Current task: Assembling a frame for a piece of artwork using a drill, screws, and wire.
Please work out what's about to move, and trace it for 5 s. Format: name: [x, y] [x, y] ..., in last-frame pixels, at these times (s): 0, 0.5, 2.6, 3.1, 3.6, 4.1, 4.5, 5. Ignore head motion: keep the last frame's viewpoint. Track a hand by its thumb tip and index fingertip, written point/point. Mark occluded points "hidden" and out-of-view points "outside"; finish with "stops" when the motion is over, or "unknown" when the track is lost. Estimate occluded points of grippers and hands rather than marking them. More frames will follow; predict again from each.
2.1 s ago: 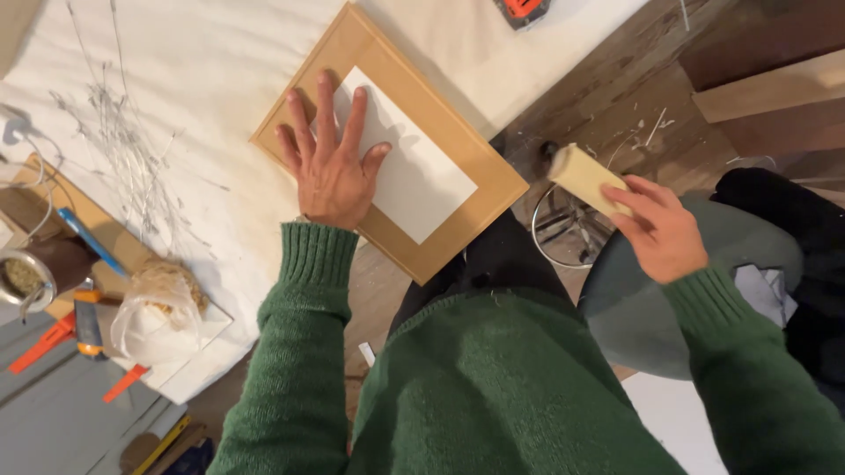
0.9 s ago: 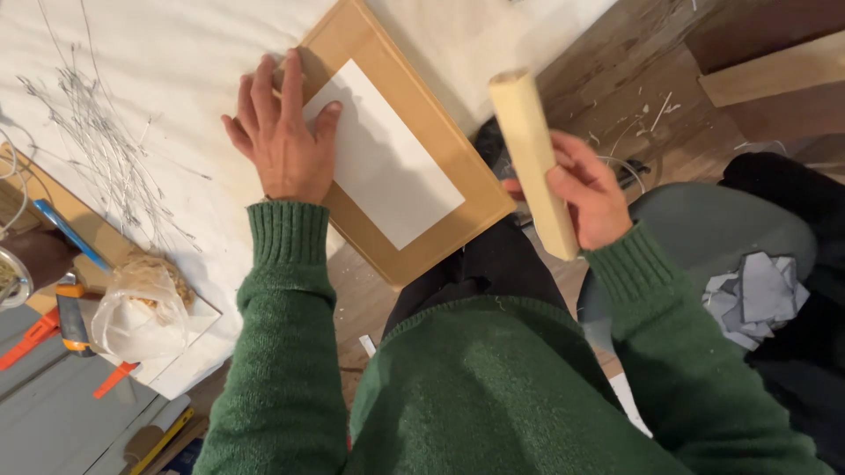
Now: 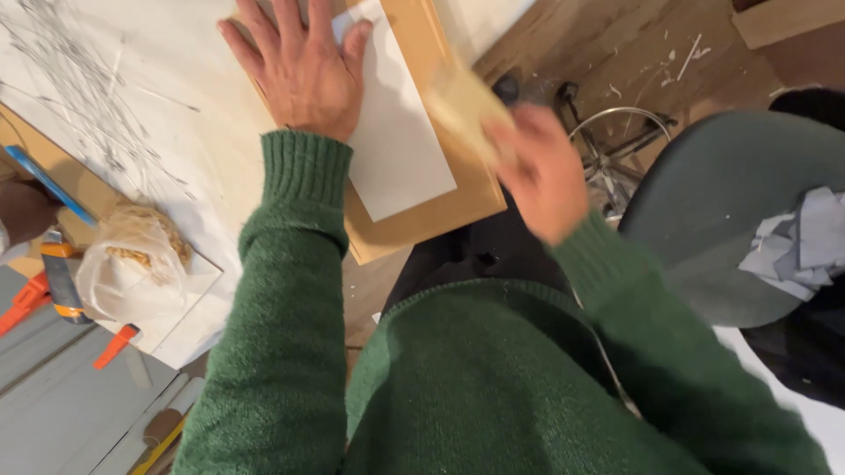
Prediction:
wooden picture frame: [376, 106] [386, 109] [373, 87] [350, 62] [368, 66] [365, 64] stops
long pale sanding block: [475, 116] [479, 102] hidden outside [486, 141] [534, 114] [513, 118] [504, 91]
left hand: [366, 26]/outside [364, 26]/outside [443, 220]/[451, 205] [451, 225]/[468, 221] [405, 61]/outside [403, 44]/outside [404, 45]/outside [402, 50]/outside
right hand: [498, 173]/[495, 135] [493, 148]/[493, 104] unknown

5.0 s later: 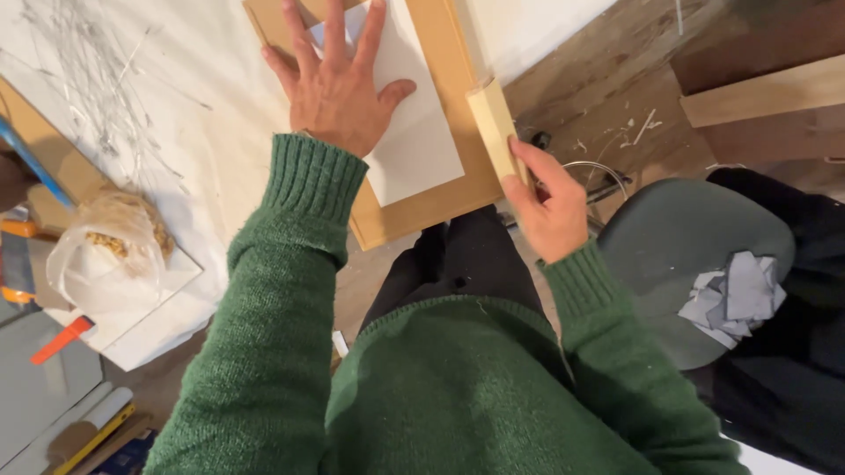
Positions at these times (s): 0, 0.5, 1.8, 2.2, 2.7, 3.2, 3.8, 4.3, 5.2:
wooden picture frame: [376, 92] [384, 93] [394, 105] [398, 94] [406, 107] [410, 115] [410, 110] [410, 62] outside
long pale sanding block: [502, 139] [523, 191] [727, 286] [641, 199] outside outside outside stops
left hand: [413, 88]/[376, 0] [416, 86]/outside [408, 96]/[370, 15] [348, 131]/[318, 71] [347, 137]/[304, 112] [348, 142]/[314, 121] [331, 140]/[305, 121] [319, 194]/[291, 148] [316, 89]/[310, 61]
right hand: [510, 187]/[518, 151] [530, 221]/[536, 186] [709, 301]/[731, 290] [631, 209]/[656, 182] outside outside [529, 42]/[513, 19] [558, 4]/outside outside

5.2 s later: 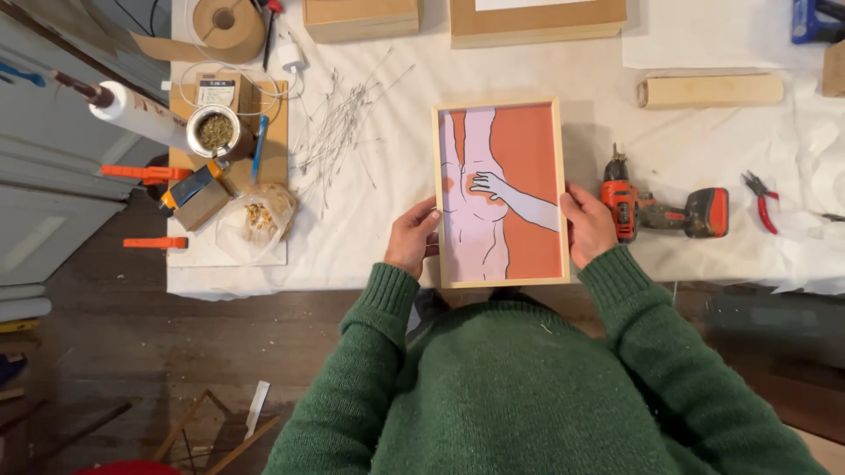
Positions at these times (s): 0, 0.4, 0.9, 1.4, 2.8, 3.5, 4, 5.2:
wooden picture frame: [502, 194] [509, 188] [593, 161] [556, 161] [495, 167] stops
orange and black cordless drill: [640, 208] [640, 208] [640, 208] [640, 208] [615, 211] [698, 290] [692, 281] [570, 310]
left hand: [437, 213]/[442, 197] [447, 209]/[451, 196] [403, 247]/[417, 248] [470, 214]/[472, 194] [594, 151]/[594, 142] [650, 164]/[652, 164] [659, 161]/[654, 153] [442, 238]/[451, 229]
right hand: [565, 195]/[555, 182] [575, 192]/[568, 175] [662, 169]/[671, 142] [559, 192]/[576, 151] [656, 221]/[658, 180] [719, 301]/[747, 256] [687, 265]/[688, 249] [536, 315]/[535, 302]

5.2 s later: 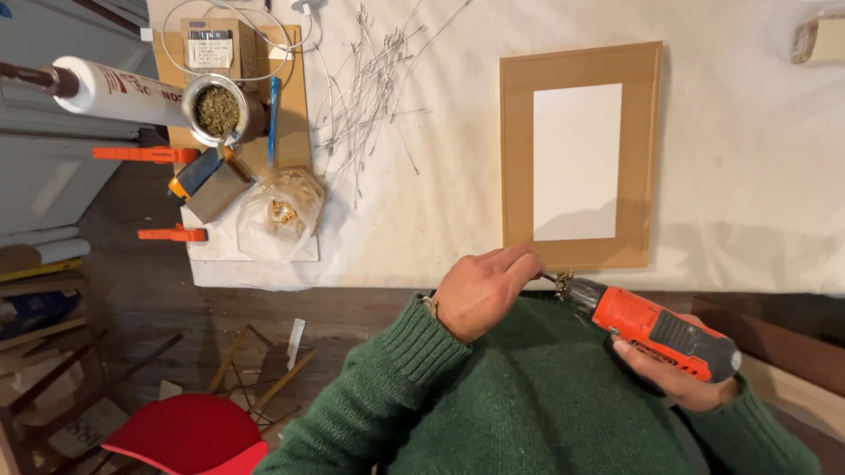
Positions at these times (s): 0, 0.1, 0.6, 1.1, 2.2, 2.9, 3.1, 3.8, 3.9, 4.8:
orange and black cordless drill: [654, 330] [658, 335] [680, 317] [702, 301] [680, 325] [664, 337] [643, 357] [591, 364] [586, 349] [547, 325]
thin metal hanging wire: hidden hidden hidden [320, 63] [486, 221] hidden hidden hidden hidden hidden
left hand: [522, 278]/[535, 269] [518, 281]/[533, 270] [418, 117]/[415, 108] [267, 36]/[264, 27] [502, 226]/[510, 210] [508, 259]/[515, 249] [497, 278]/[509, 266] [511, 284]/[529, 264] [510, 271]/[525, 250] [507, 247]/[488, 224]
right hand: [622, 351]/[619, 331] [621, 351]/[618, 332] [644, 337]/[640, 320] [665, 320]/[659, 295] [687, 298]/[677, 278] [619, 353]/[616, 320] [606, 368]/[605, 339] [592, 383]/[589, 327] [585, 374]/[581, 316] [549, 336]/[554, 291]

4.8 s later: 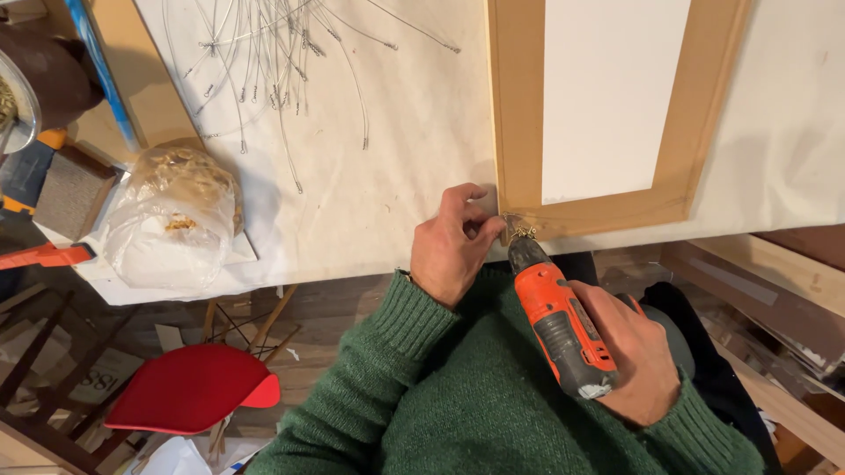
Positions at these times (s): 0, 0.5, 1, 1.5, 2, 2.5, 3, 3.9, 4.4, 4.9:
wooden picture frame: [607, 86] [607, 86] [612, 72] [612, 70] [609, 72] [611, 66] [605, 65] [601, 65] [612, 64] [613, 76]
orange and black cordless drill: [557, 317] [551, 319] [567, 309] [564, 311] [567, 309] [563, 312] [561, 311] [561, 310] [561, 297] [746, 332]
thin metal hanging wire: hidden hidden hidden [550, 200] [550, 201] [542, 203] [541, 200] [539, 200] [546, 204] [535, 220]
left hand: [502, 220]/[476, 191] [500, 221]/[477, 190] [507, 223]/[510, 199] [507, 221]/[510, 196] [503, 222]/[507, 198] [502, 221]/[504, 201] [497, 222]/[503, 200] [497, 220]/[503, 201] [501, 221]/[508, 198] [515, 221]/[504, 205]
right hand: [562, 342]/[568, 286] [557, 346]/[564, 286] [565, 346]/[566, 286] [566, 357]/[572, 284] [565, 339]/[574, 288] [568, 343]/[573, 284] [562, 335]/[566, 283] [564, 326]/[568, 278] [563, 322]/[575, 285] [665, 353]/[689, 325]

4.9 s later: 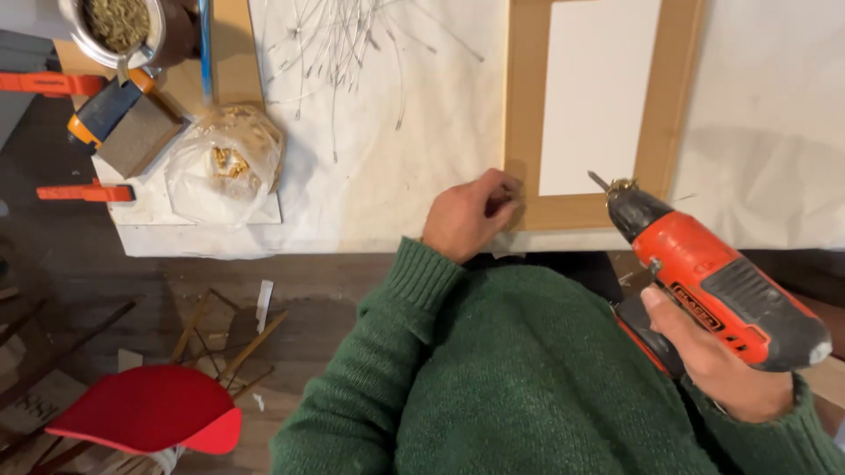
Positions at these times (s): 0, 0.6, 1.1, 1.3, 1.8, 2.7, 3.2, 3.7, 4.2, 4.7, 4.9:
orange and black cordless drill: [713, 280] [791, 306] outside outside outside [752, 293] [704, 290] [702, 283] [766, 321] [804, 330] [820, 332]
thin metal hanging wire: [535, 202] [574, 212] [635, 207] [649, 212] [647, 208] [582, 188] [590, 172] [628, 185] [578, 199] [618, 192] [623, 194]
left hand: [518, 201]/[509, 187] [545, 193]/[551, 197] [723, 197]/[734, 203] [747, 194]/[760, 201] [729, 215]/[741, 220] [678, 186]/[672, 178] [680, 188]/[686, 169] [673, 231]/[663, 228] [633, 214]/[637, 206] [697, 226]/[711, 212] [707, 228]/[710, 217]
right hand: [647, 306]/[666, 280] [735, 324]/[743, 275] [808, 320]/[811, 274] [835, 314]/[836, 277] outside [749, 312]/[754, 260] [713, 314]/[717, 259] [709, 308]/[714, 256] [763, 330]/[769, 279] [781, 339]/[788, 289] [792, 345]/[792, 294]

